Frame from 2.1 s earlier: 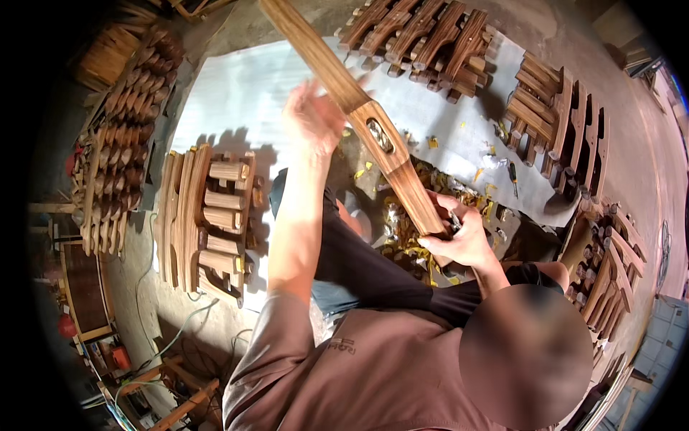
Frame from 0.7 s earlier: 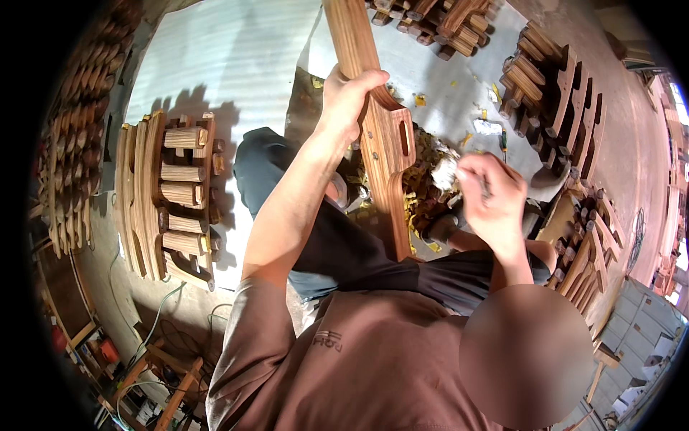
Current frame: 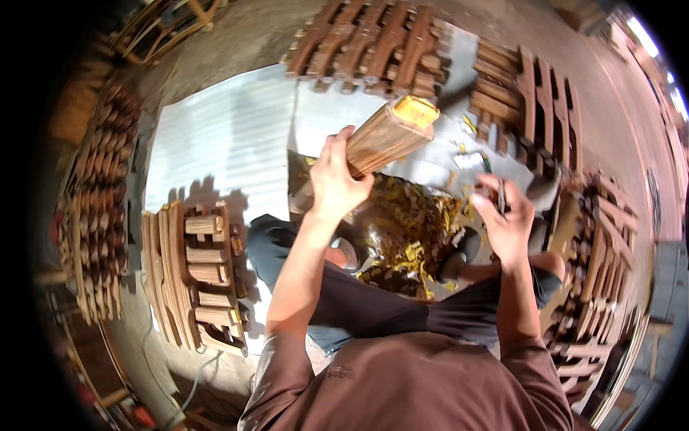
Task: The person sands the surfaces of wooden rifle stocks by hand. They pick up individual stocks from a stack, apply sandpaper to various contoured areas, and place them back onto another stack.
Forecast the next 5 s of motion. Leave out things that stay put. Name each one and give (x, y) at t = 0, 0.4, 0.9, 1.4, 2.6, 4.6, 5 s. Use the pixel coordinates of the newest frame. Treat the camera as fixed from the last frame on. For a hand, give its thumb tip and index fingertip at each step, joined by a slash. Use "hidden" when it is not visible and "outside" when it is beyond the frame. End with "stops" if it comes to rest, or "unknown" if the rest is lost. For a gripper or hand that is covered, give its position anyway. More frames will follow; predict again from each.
curved wooden stock with slot: (361, 156) (341, 178) (324, 198) (329, 207) (316, 207) (320, 205) (307, 191)
small metal scraper knife: (501, 196) (456, 180) (421, 175) (436, 192) (449, 213) (445, 181) (439, 199)
yellow masking tape piece: (416, 111) (407, 170) (395, 180) (408, 199) (391, 197) (450, 143) (434, 196)
left hand: (366, 167)/(351, 127) (339, 189)/(345, 154) (330, 206)/(338, 173) (368, 212)/(375, 183) (353, 213)/(358, 184) (360, 216)/(368, 186) (344, 197)/(343, 165)
right hand: (475, 194)/(481, 178) (425, 179)/(432, 163) (400, 185)/(402, 182) (414, 198)/(418, 200) (456, 216)/(460, 209) (454, 145)/(451, 136) (461, 197)/(454, 199)

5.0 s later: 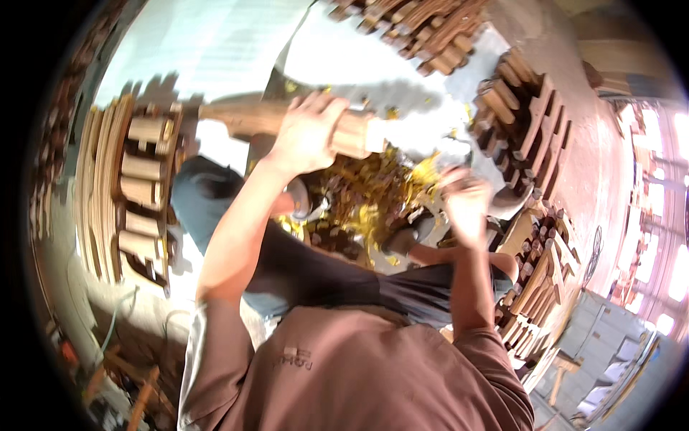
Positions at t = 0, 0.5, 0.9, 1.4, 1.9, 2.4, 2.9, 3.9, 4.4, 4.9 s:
curved wooden stock with slot: (291, 121) (243, 83) (341, 136) (379, 136) (633, 260) (561, 306) (603, 246) (462, 8) outside outside
small metal scraper knife: (440, 177) (421, 198) (407, 213) (503, 251) (566, 278) hidden hidden (461, 65) (454, 36) (444, 41)
left hand: (329, 140)/(344, 104) (187, 41)/(177, 15) (234, 52)/(246, 40) (273, 27)/(291, 32) (321, 35)/(321, 40) (306, 42)/(307, 47) (342, 64)/(339, 65) (379, 104)/(380, 94) (378, 103)/(378, 90) (380, 113)/(382, 98)
right hand: (452, 181)/(447, 180) (396, 192)/(406, 180) (400, 218)/(419, 182) (414, 241)/(421, 201) (560, 266)/(566, 249) (521, 301)/(516, 300) (551, 255)/(551, 246) (455, 59)/(449, 60) (441, 35)/(445, 41) (440, 50)/(450, 35)

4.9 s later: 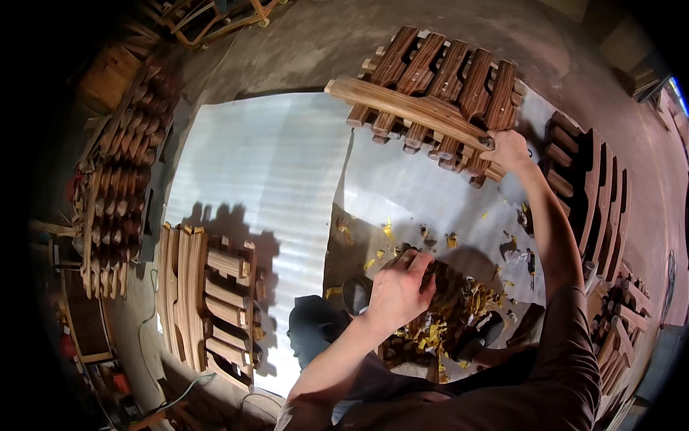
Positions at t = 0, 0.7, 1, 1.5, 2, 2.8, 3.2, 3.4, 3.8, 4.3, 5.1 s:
curved wooden stock with slot: (418, 112) (424, 125) stops
curved wooden stock with slot: (197, 300) (197, 300) (197, 300) (200, 303) (194, 317) (423, 338) (422, 335) (425, 333) (430, 331) (432, 340) (423, 334)
small metal scraper knife: (487, 142) hidden hidden hidden hidden (451, 340) (455, 342) (451, 342) (458, 341) (473, 339) (526, 352)
crumpled white paper wad: hidden hidden hidden hidden hidden hidden hidden hidden hidden (459, 332) (484, 334)
left hand: (428, 274)/(428, 261) (395, 271)/(381, 249) (228, 295)/(207, 290) (223, 304)/(199, 300) (178, 275)/(191, 270) (441, 282)/(434, 264) (442, 287)/(434, 269) (447, 291)/(438, 272) (451, 288)/(440, 270) (449, 290)/(441, 274) (430, 284)/(427, 263)
right hand: (484, 155)/(491, 131) (484, 239)/(493, 237) (477, 300)/(486, 295) (484, 308)/(491, 306) (481, 302)/(491, 300) (462, 340)/(452, 326) (459, 342)/(449, 326) (457, 339)/(454, 334) (464, 336)/(463, 332) (467, 335)/(472, 331) (502, 344)/(504, 339)

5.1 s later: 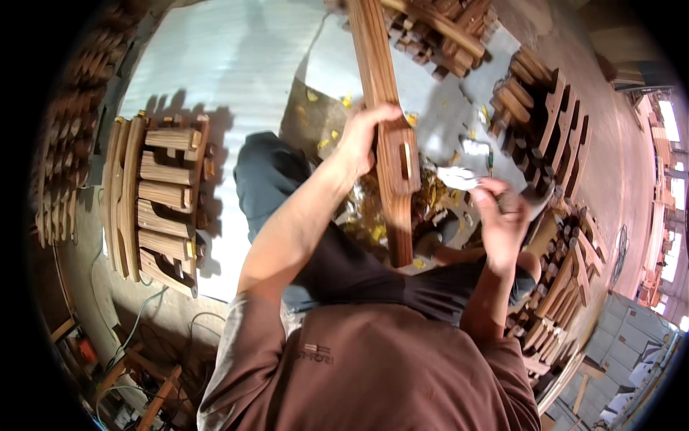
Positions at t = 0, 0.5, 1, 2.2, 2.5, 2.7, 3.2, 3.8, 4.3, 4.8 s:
curved wooden stock with slot: (394, 151) (394, 93) (351, 127) (330, 145) (331, 143) (330, 143) (327, 167) (332, 154) stops
small metal scraper knife: (504, 203) (535, 191) (484, 161) (436, 181) (442, 206) (449, 196) (545, 142) (458, 209) (436, 205) (439, 192)
yellow masking tape piece: hidden (466, 70) (446, 134) (416, 155) (424, 164) (426, 165) (529, 105) hidden hidden hidden
left hand: (399, 111)/(393, 105) (391, 109)/(378, 74) (347, 135)/(350, 107) (360, 160)/(372, 127) (363, 159)/(375, 122) (361, 160)/(374, 123) (354, 191)/(377, 164) (361, 176)/(381, 145) (363, 173)/(382, 144) (367, 171)/(383, 139)
right hand: (477, 189)/(478, 187) (508, 170)/(514, 158) (458, 147)/(468, 134) (431, 176)/(430, 163) (433, 191)/(432, 185) (431, 187)/(438, 183) (521, 126)/(522, 126) (457, 213)/(458, 201) (446, 201)/(447, 200) (441, 191)/(445, 195)

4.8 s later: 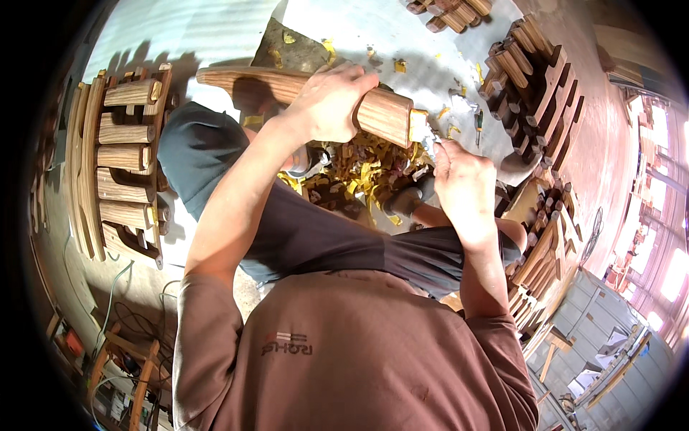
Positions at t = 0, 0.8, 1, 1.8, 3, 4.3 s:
curved wooden stock with slot: (308, 95) (307, 96) (308, 96) (304, 94) (307, 103) (281, 23)
small metal scraper knife: (434, 148) (424, 153) (476, 153) (416, 145) (455, 114) (460, 164)
left hand: (351, 118)/(373, 83) (351, 117)/(372, 86) (350, 120)/(373, 87) (350, 117)/(372, 83) (334, 129)/(365, 94) unknown
right hand: (438, 146)/(440, 151) (431, 142)/(422, 154) (447, 139)/(446, 139) (423, 147)/(422, 133) (433, 110)/(437, 110) (457, 153)/(459, 156)

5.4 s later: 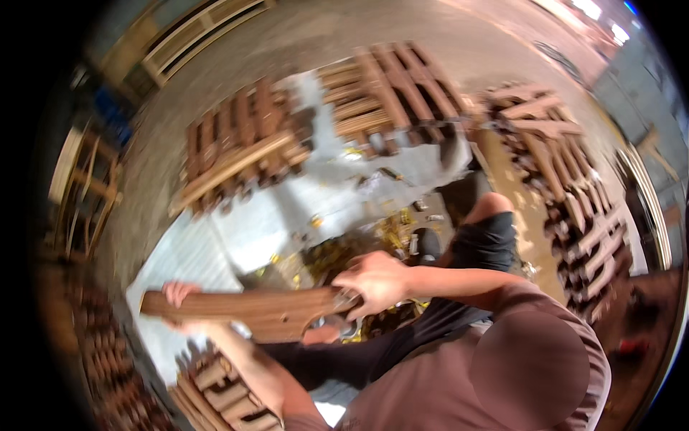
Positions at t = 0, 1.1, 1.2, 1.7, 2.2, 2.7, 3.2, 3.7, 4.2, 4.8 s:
curved wooden stock with slot: (264, 310) (587, 209) (588, 210) hidden hidden hidden hidden hidden hidden hidden
curved wooden stock with slot: (192, 397) (192, 397) (192, 397) (192, 397) (192, 397) outside outside (178, 427) (276, 282) (279, 283)
small metal scraper knife: (344, 298) (581, 215) (582, 215) hidden hidden hidden hidden hidden (315, 275) (328, 277)
left hand: (166, 321)/(165, 295) (198, 256)/(202, 254) (199, 254)/(204, 253) (190, 315)/(192, 322) (250, 404)/(243, 410) outside outside (179, 423)/(176, 380) (253, 256)/(267, 248) (277, 251)/(273, 248)
right hand: (353, 314)/(343, 287) (575, 215)/(580, 223) (577, 215)/(582, 223) (518, 182)/(523, 174) (444, 169)/(444, 166) (412, 182)/(414, 179) (417, 215)/(419, 214) (364, 255)/(363, 254) (311, 279)/(293, 269) (333, 262)/(321, 260)

